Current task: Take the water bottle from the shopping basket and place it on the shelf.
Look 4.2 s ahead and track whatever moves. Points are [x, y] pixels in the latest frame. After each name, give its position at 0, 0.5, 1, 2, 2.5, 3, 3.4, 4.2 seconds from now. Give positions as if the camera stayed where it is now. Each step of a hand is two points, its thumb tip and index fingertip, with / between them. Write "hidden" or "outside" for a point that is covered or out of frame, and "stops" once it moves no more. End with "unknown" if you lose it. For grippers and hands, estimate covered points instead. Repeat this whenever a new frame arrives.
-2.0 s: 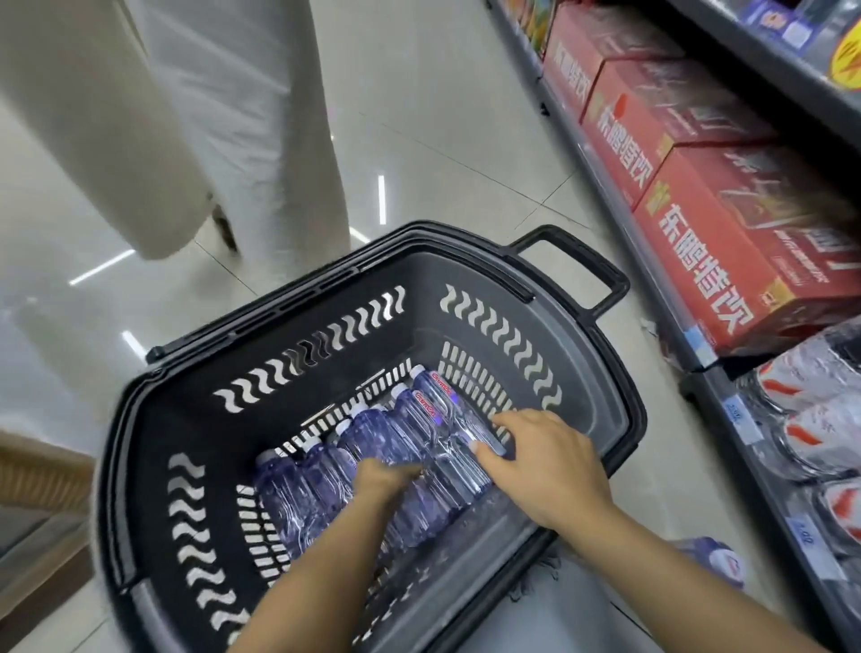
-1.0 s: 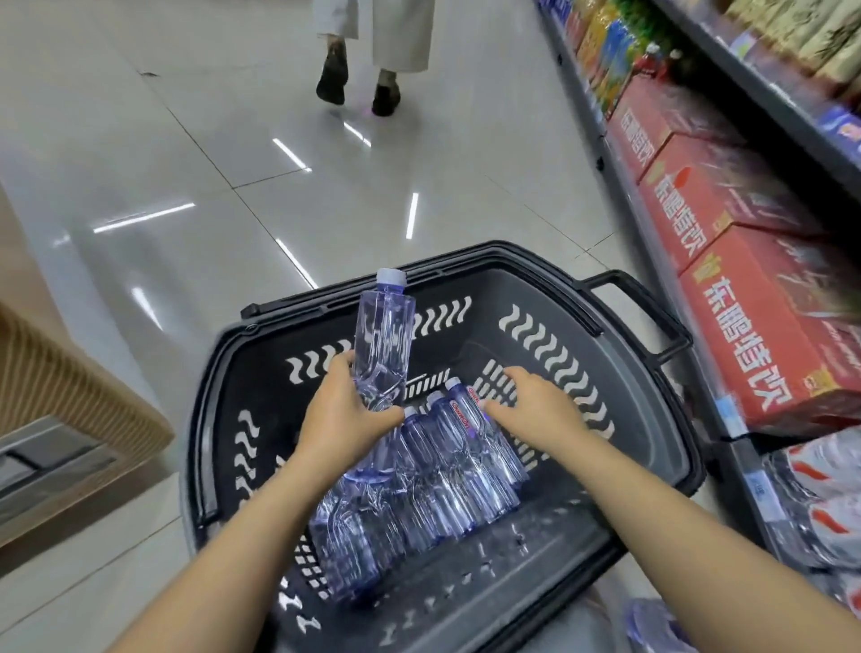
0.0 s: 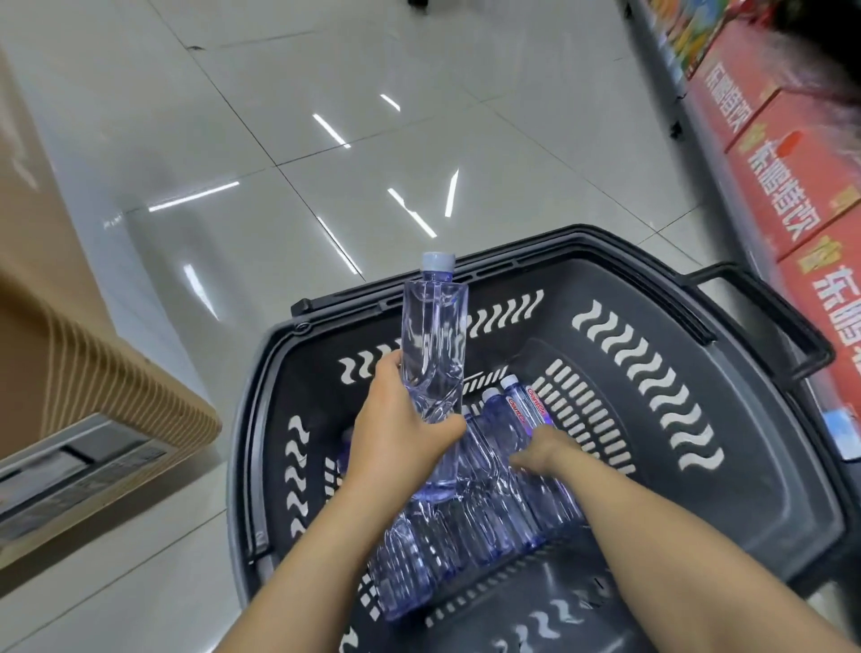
purple-tinted water bottle: [433, 377] [544, 345] hidden hidden hidden hidden hidden hidden
purple-tinted water bottle: [541, 448] [656, 380] hidden hidden hidden hidden hidden hidden
left hand: [459, 415]/[415, 349] [560, 393]/[507, 312] unknown
right hand: [510, 459]/[533, 454] [633, 394]/[669, 349] unknown

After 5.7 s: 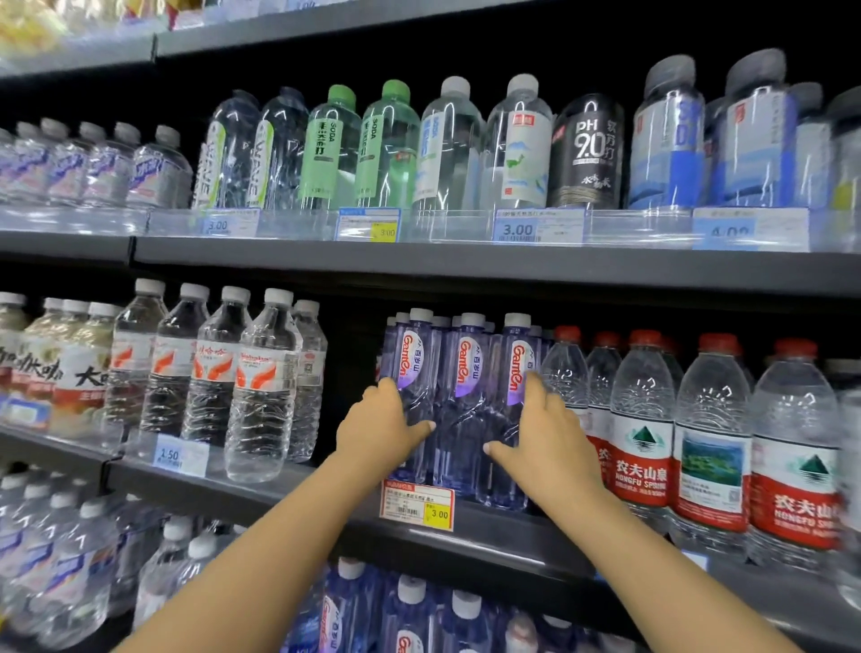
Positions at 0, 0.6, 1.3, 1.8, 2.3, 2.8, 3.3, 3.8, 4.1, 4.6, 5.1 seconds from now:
purple-tinted water bottle: [511, 411] [519, 377] stops
left hand: [434, 422]/[395, 394] outside unknown
right hand: [482, 440]/[531, 365] outside unknown

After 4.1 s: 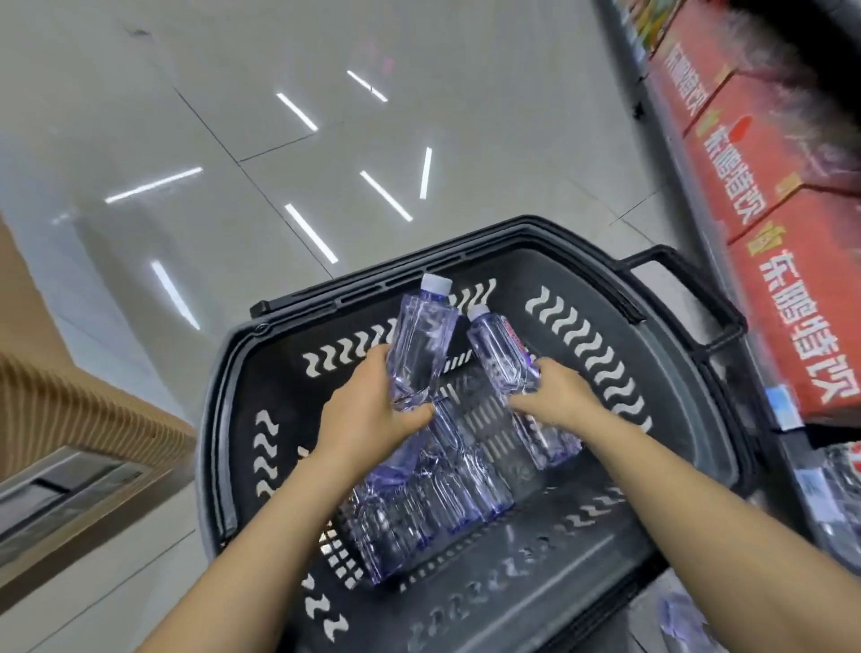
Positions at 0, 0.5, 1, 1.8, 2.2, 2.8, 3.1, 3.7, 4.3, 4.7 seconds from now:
purple-tinted water bottle: [410, 380] outside hidden hidden hidden hidden hidden hidden hidden hidden
purple-tinted water bottle: [518, 388] outside hidden hidden hidden hidden hidden hidden hidden hidden
left hand: [439, 403]/[405, 350] [825, 264]/[780, 110] unknown
right hand: [507, 398]/[524, 388] outside unknown

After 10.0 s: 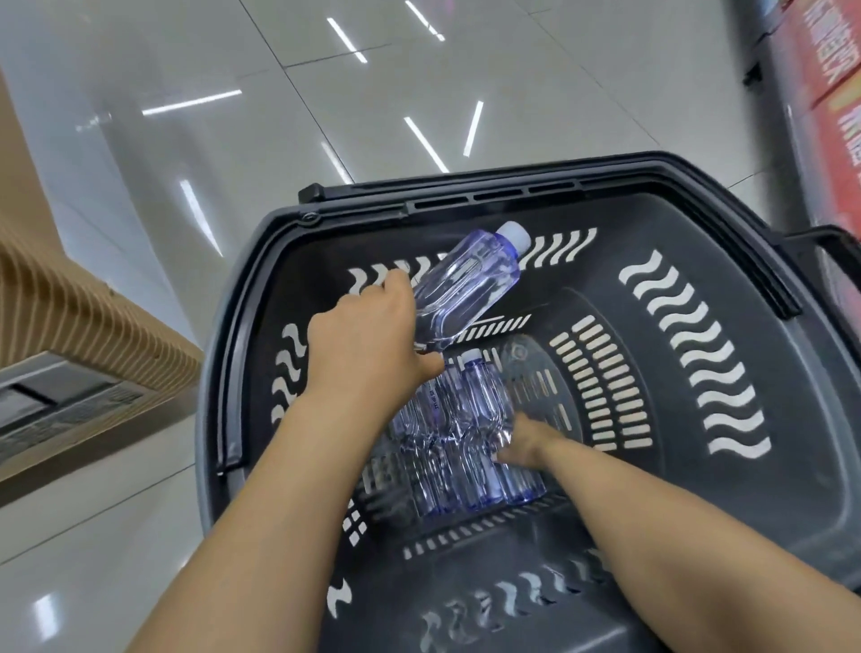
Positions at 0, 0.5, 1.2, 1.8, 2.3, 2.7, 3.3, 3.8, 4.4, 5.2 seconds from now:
purple-tinted water bottle: [433, 316] [467, 324] [459, 325] [495, 308] outside hidden hidden hidden hidden hidden
purple-tinted water bottle: [498, 427] [512, 424] [513, 425] [590, 365] outside hidden hidden hidden hidden hidden
left hand: [439, 345]/[397, 299] [478, 357]/[431, 311] [463, 352]/[424, 315] [515, 334]/[468, 284] outside unknown
right hand: [498, 449]/[518, 408] [504, 439]/[528, 420] [509, 452]/[529, 427] [583, 404]/[599, 357] outside unknown

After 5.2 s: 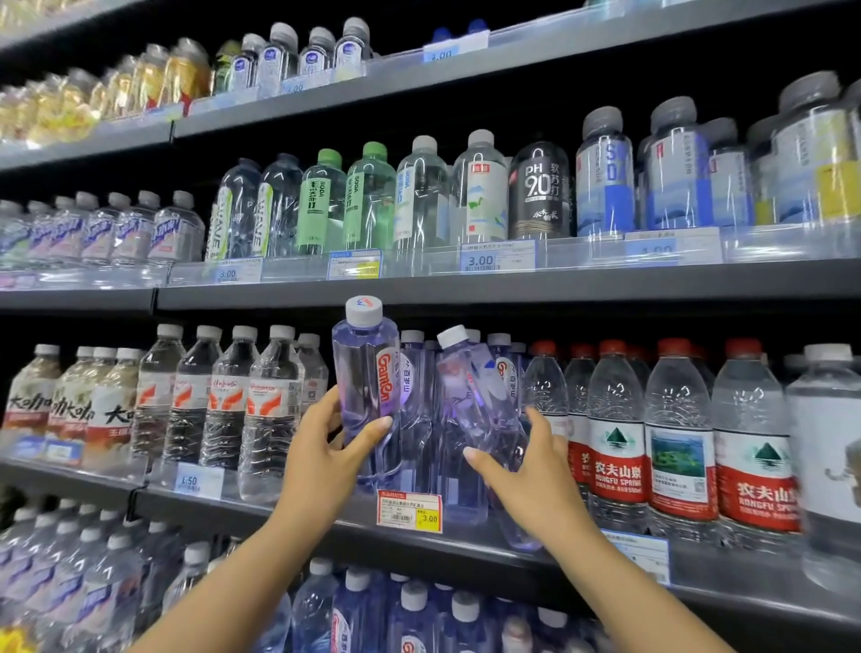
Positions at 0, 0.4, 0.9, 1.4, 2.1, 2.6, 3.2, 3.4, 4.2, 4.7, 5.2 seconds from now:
purple-tinted water bottle: [455, 451] [455, 451] [455, 451] [455, 451] [455, 451] [455, 451] [458, 419] [436, 420] [429, 421] [417, 438] hidden
purple-tinted water bottle: [369, 397] [380, 417] [384, 413] [377, 418] [370, 419] [366, 414] [362, 414] [362, 414] [362, 414] [362, 414] hidden
purple-tinted water bottle: [492, 434] [503, 435] [539, 437] [510, 435] [501, 433] [501, 432] [510, 429] [510, 430] [485, 426] [482, 444] hidden
left hand: [384, 421]/[372, 389] [395, 440]/[368, 404] [399, 441]/[368, 400] [389, 416]/[362, 395] [383, 446]/[343, 406] [406, 432]/[375, 393] [468, 453]/[432, 431] [448, 451]/[409, 433] [426, 438]/[405, 411] outside/[146, 628] unknown
right hand: [465, 446]/[524, 397] [481, 456]/[528, 423] [513, 459]/[551, 421] [476, 474]/[539, 414] [466, 472]/[534, 411] [469, 472]/[532, 414] [488, 472]/[541, 409] [487, 472]/[540, 404] [469, 470]/[516, 408] outside/[290, 576] unknown

